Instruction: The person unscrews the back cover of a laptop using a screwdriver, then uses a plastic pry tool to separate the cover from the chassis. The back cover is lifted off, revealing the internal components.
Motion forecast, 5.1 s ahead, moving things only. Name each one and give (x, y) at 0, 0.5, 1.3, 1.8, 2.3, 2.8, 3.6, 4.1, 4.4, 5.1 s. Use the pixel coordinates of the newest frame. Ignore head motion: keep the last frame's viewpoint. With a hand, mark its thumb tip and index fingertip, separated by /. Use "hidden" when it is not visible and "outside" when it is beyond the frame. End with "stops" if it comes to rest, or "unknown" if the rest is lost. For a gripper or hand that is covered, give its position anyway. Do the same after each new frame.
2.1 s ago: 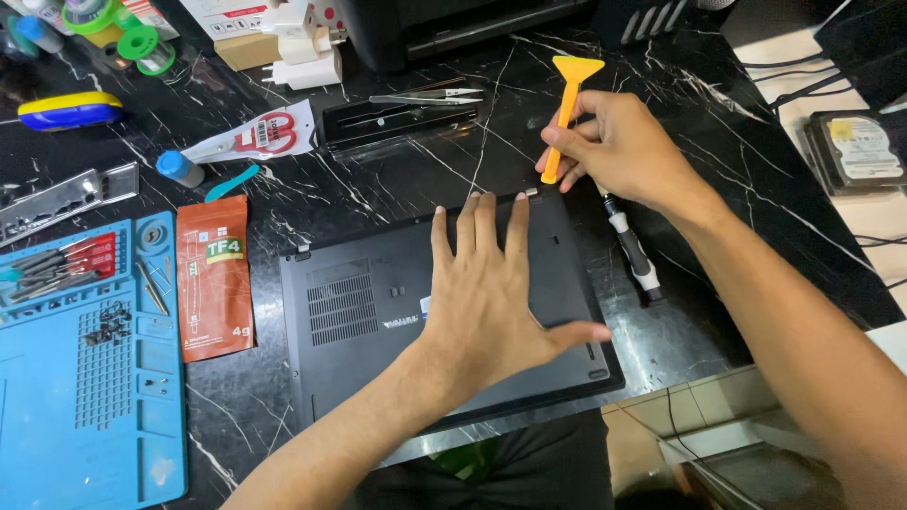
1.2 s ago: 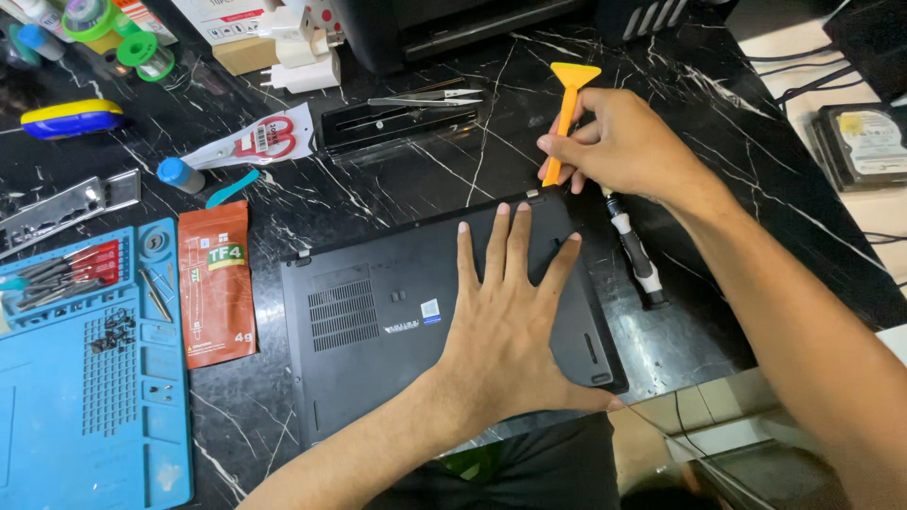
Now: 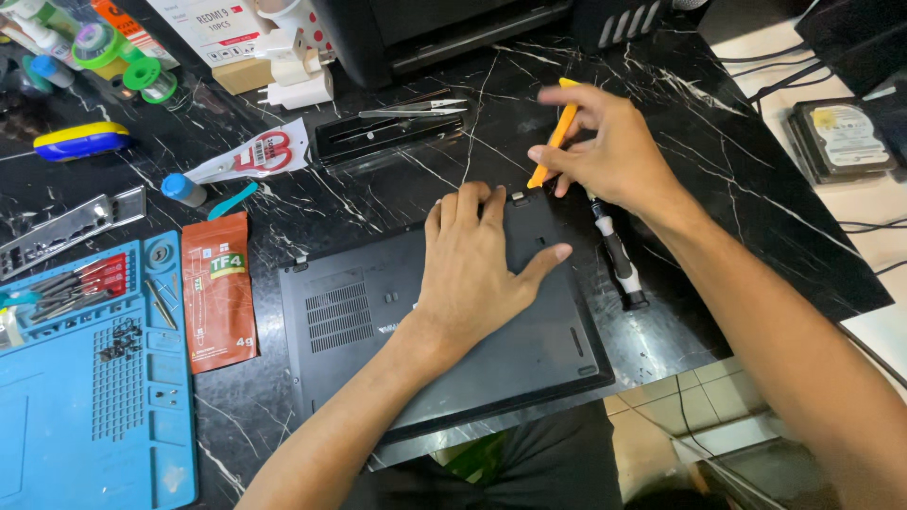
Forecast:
yellow plastic pry tool: (558, 132) (540, 175) (543, 182) (572, 185) (578, 194) (578, 200) (585, 238) (588, 275) (595, 293) (600, 313)
left hand: (566, 249)/(499, 189) (592, 253)/(504, 201) (576, 244)/(507, 206) (577, 242)/(506, 201) (619, 396)/(541, 269) (617, 396)/(541, 270) (620, 399)/(543, 271) stops
right hand: (531, 154)/(538, 99) (546, 177)/(550, 160) (542, 177)/(552, 171) (548, 189)/(563, 186) (553, 194)/(567, 194) (557, 198)/(568, 204) (575, 234)/(587, 237) (585, 268)/(597, 269) (592, 287)/(600, 283) (603, 305)/(618, 312)

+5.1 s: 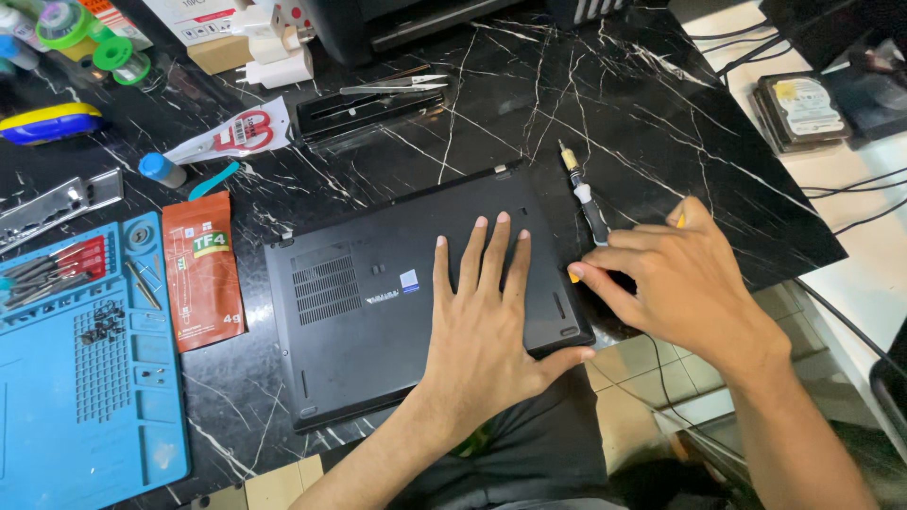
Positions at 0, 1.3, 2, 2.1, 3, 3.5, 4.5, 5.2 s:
yellow plastic pry tool: (578, 275) (584, 194) (554, 119) (548, 113) (427, 147) (404, 152) (462, 78) (484, 85)
black laptop with back cover: (427, 290) (419, 269) (425, 266) (426, 266) (430, 274) (416, 271) (426, 277) (435, 287)
left hand: (597, 352)/(522, 234) (478, 353)/(452, 255) (420, 242)/(371, 185) (399, 224)/(362, 179) (291, 240)/(296, 205) (288, 240)/(281, 207) (440, 154)/(428, 139) (450, 174)/(467, 172)
right hand: (580, 266)/(595, 274) (557, 225)/(574, 234) (536, 135)/(522, 128) (534, 131)/(520, 115) (421, 136)/(423, 143) (403, 144)/(398, 148) (444, 82)/(448, 113) (466, 100)/(464, 112)

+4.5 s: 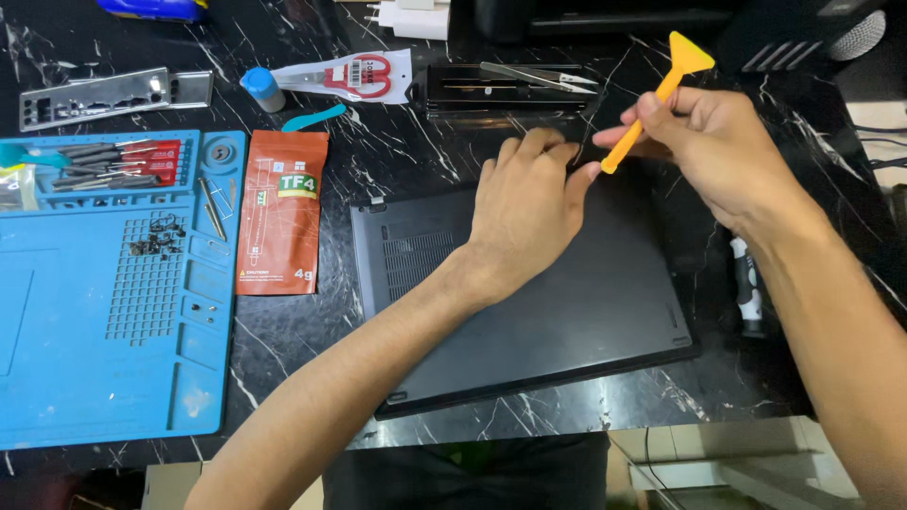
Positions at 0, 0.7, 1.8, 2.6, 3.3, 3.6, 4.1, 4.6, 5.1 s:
yellow plastic pry tool: (656, 99) (669, 112) (639, 118) (618, 124) (557, 126) (500, 129) (432, 131) (418, 132) (412, 131)
black laptop with back cover: (519, 290) (523, 303) (523, 305) (526, 304) (529, 312) (522, 317) (518, 320) stops
left hand: (592, 170)/(575, 149) (591, 194)/(602, 195) (590, 194)/(604, 190) (578, 195)/(588, 197) (480, 432)/(379, 261) (475, 450)/(375, 264) (472, 443)/(368, 267) stops
right hand: (635, 97)/(619, 130) (644, 123)/(628, 133) (620, 126)/(614, 135) (599, 138)/(606, 121) (533, 145)/(551, 137) (477, 147)/(494, 138) (403, 150)/(427, 138) (392, 147)/(413, 136) (391, 147)/(409, 133)

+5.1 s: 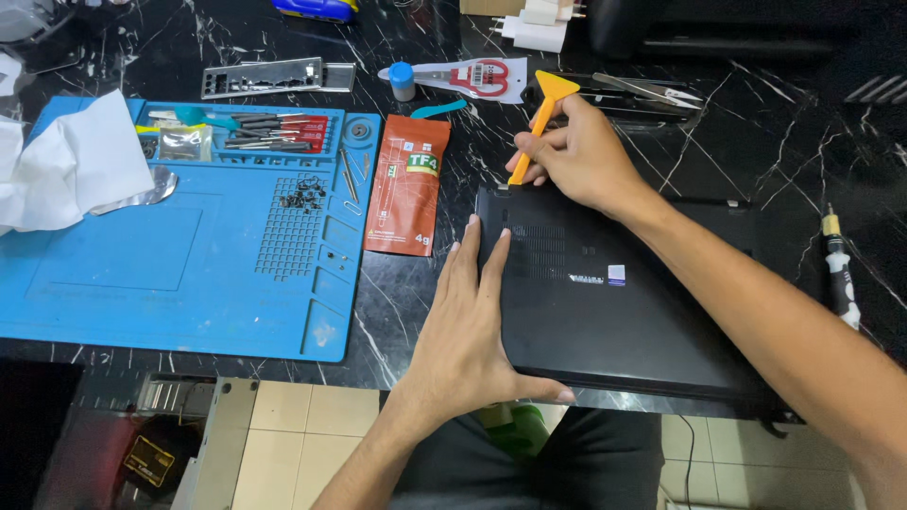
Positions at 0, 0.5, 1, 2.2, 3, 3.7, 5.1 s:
yellow plastic pry tool: (539, 123) (534, 114) (507, 120) (462, 125) (429, 147) (412, 186) (413, 187)
black laptop with back cover: (632, 289) (632, 290) (630, 289) (617, 292) (611, 294) (607, 297) (605, 302)
left hand: (574, 400)/(503, 231) (573, 403)/(502, 232) (572, 404)/(497, 236) (570, 397)/(434, 257) (568, 400)/(435, 260) (568, 398)/(433, 261) (567, 400)/(433, 268)
right hand: (519, 135)/(533, 125) (516, 122)/(529, 118) (488, 136)/(506, 122) (453, 144)/(451, 136) (436, 165)/(412, 146) (427, 192)/(435, 207) (426, 203)/(423, 210)

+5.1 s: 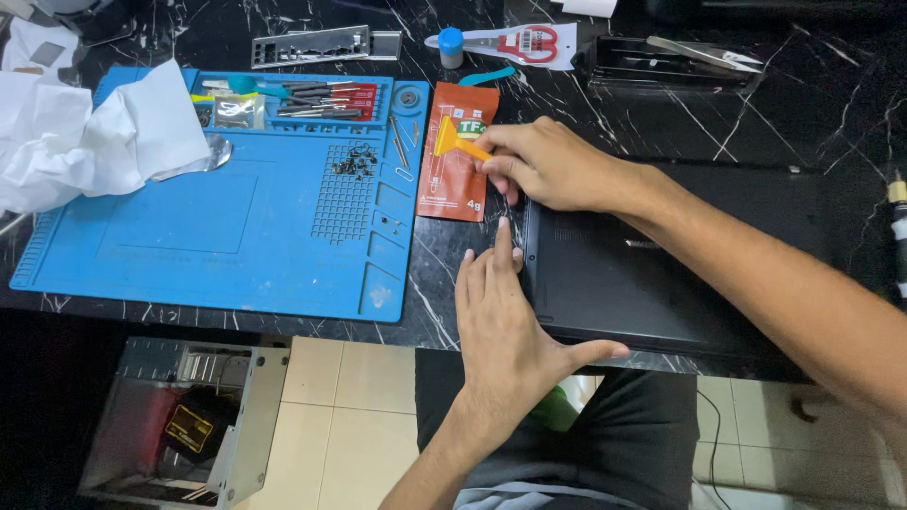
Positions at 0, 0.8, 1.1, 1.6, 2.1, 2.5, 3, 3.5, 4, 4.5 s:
yellow plastic pry tool: (472, 149) (464, 217) (463, 228) (476, 230) (841, 113) (866, 133) (849, 133) (835, 128) (838, 122) (839, 121)
black laptop with back cover: (676, 256) (682, 257) (685, 254) (689, 256) (699, 254) (681, 251) stops
left hand: (631, 356)/(498, 226) (625, 347)/(481, 230) (626, 347)/(473, 227) (619, 341)/(474, 245) (578, 242)/(549, 179) (606, 160)/(594, 144) (605, 143)/(592, 148) (601, 141)/(586, 150) stops
right hand: (485, 165)/(480, 173) (489, 227)/(469, 230) (502, 246)/(495, 250) (492, 253)/(478, 255) (843, 123)/(829, 152) (809, 155)/(853, 166) (785, 178)/(857, 163) (763, 186)/(837, 158) (769, 173)/(842, 158) (770, 171)/(844, 155)

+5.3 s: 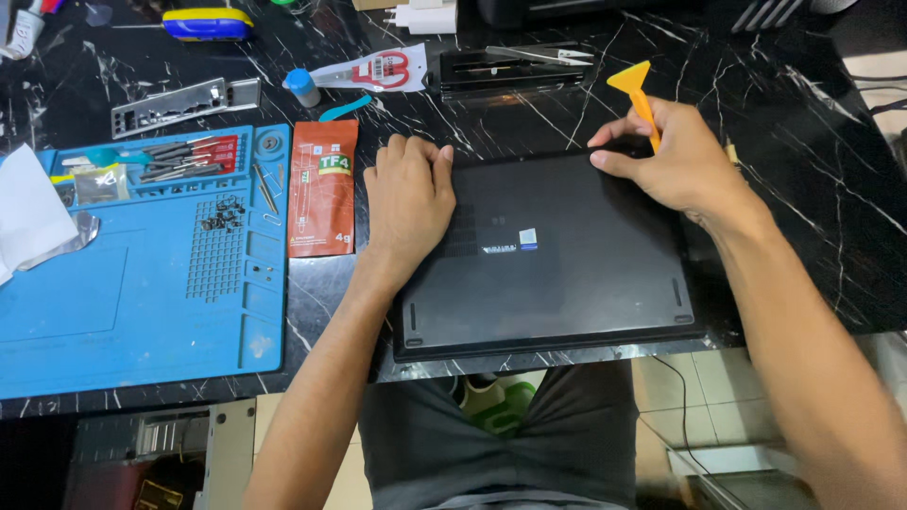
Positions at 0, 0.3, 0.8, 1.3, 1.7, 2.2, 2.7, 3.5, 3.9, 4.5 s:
yellow plastic pry tool: (642, 106) (641, 114) (682, 145) (697, 207) (710, 223) (708, 207) (724, 214) (728, 206) (748, 214) (749, 279)
black laptop with back cover: (540, 251) (541, 253) (539, 253) (538, 253) (538, 253) (536, 237) (533, 232) (533, 228) (538, 224) (539, 221)
left hand: (445, 152)/(435, 164) (448, 155)/(437, 166) (427, 201)/(409, 169) (412, 248)/(385, 214) (413, 259)/(388, 220) (405, 237)/(385, 204) (402, 245)/(376, 199) (400, 242)/(371, 196) (403, 248)/(365, 198) (426, 313)/(371, 229)
right hand: (601, 158)/(654, 141) (599, 161)/(650, 143) (639, 180)/(692, 178) (644, 229)/(689, 238) (647, 244)/(672, 194) (640, 226)/(694, 236) (656, 227)/(712, 239) (652, 218)/(712, 232) (662, 227)/(733, 240) (680, 295)/(742, 304)

